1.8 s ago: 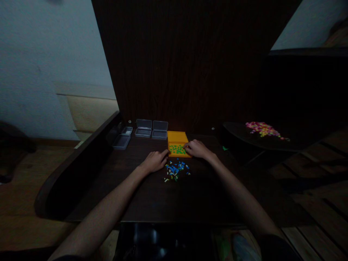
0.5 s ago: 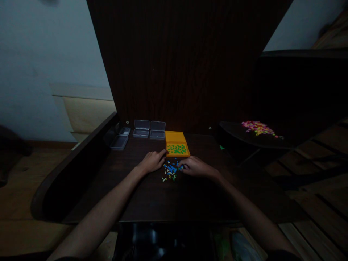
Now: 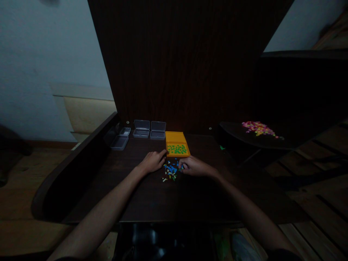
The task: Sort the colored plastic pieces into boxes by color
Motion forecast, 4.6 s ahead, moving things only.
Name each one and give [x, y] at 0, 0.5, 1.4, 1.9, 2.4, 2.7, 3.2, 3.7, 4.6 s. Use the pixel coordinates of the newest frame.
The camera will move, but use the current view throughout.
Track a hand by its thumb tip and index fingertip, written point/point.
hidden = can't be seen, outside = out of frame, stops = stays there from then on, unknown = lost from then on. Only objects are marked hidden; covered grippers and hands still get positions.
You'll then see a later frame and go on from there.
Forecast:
small green plastic piece: [179, 167] [180, 167] [174, 149] [175, 148] hidden hidden hidden hidden hidden
small green plastic piece: hidden hidden hidden hidden hidden [178, 168] [177, 169] [173, 151] [172, 149]
right hand: [183, 171]/[179, 170] [182, 171]/[180, 169] [175, 149]/[174, 150] [177, 149]/[174, 150] [182, 170]/[179, 170] [181, 170]/[179, 171] [181, 171]/[178, 171] [173, 151]/[172, 152] [173, 149]/[170, 151]

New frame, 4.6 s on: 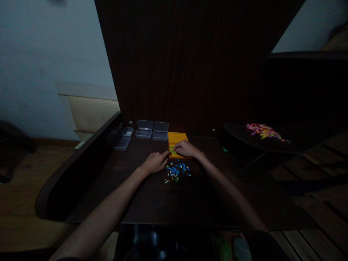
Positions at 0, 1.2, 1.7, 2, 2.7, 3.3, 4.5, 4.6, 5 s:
small green plastic piece: hidden [184, 167] [183, 166] [180, 154] [174, 150] hidden hidden hidden hidden
right hand: [176, 150]/[173, 152] [188, 170]/[185, 171] [186, 169]/[185, 171] [182, 157]/[180, 158] [176, 151]/[174, 151] [183, 168]/[179, 168] [182, 172]/[178, 171] [182, 172]/[179, 171] [183, 164]/[180, 166]

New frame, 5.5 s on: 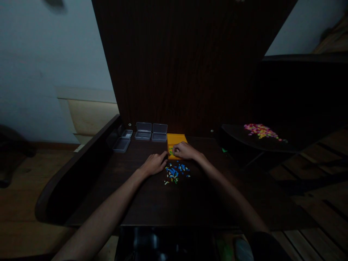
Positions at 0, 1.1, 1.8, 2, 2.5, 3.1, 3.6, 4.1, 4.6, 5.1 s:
small green plastic piece: hidden hidden hidden [177, 173] [176, 172] [183, 148] [181, 147] hidden hidden hidden
right hand: [175, 153]/[173, 154] [180, 174]/[176, 174] [178, 174]/[176, 176] [181, 175]/[178, 176] [180, 175]/[176, 175] [184, 150]/[182, 149] [184, 148]/[181, 148] [185, 156]/[181, 156] [180, 179]/[179, 179] [180, 179]/[179, 181]

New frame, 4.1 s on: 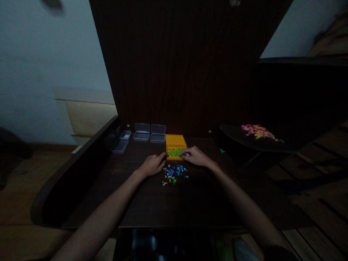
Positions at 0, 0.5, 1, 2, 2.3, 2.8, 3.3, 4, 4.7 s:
small green plastic piece: hidden hidden [176, 178] [176, 148] [176, 148] [176, 148] hidden hidden hidden
right hand: [183, 157]/[180, 157] [178, 180]/[177, 180] [179, 180]/[177, 181] [177, 148]/[175, 148] [177, 148]/[175, 148] [180, 148]/[175, 149] [181, 152]/[176, 150] [181, 150]/[176, 148] [179, 149]/[175, 149]

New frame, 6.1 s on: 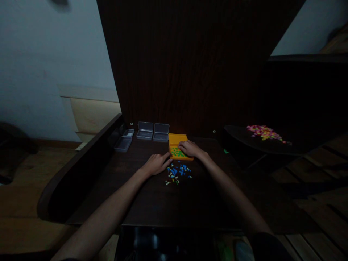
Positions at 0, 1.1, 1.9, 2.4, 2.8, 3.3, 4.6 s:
small green plastic piece: hidden hidden [176, 182] [177, 180] [188, 151] [188, 149] hidden
right hand: [179, 147]/[179, 148] [186, 150]/[180, 150] [177, 185]/[176, 182] [179, 184]/[178, 183] [190, 152]/[187, 152] [191, 150]/[187, 150] [179, 156]/[174, 156]

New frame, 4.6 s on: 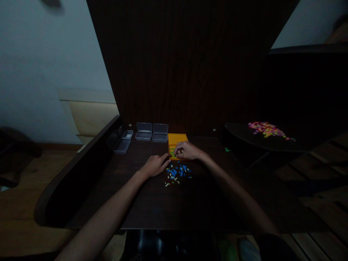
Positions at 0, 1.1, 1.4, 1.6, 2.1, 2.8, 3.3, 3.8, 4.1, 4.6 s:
small green plastic piece: hidden hidden [173, 184] [173, 183] [175, 182] [177, 155] [177, 154] hidden hidden hidden
right hand: [178, 156]/[174, 156] [177, 186]/[175, 187] [177, 186]/[175, 186] [178, 186]/[175, 186] [178, 184]/[176, 186] [180, 156]/[177, 158] [179, 156]/[177, 157] [179, 154]/[173, 157] [178, 154]/[173, 157] [177, 177]/[171, 177]

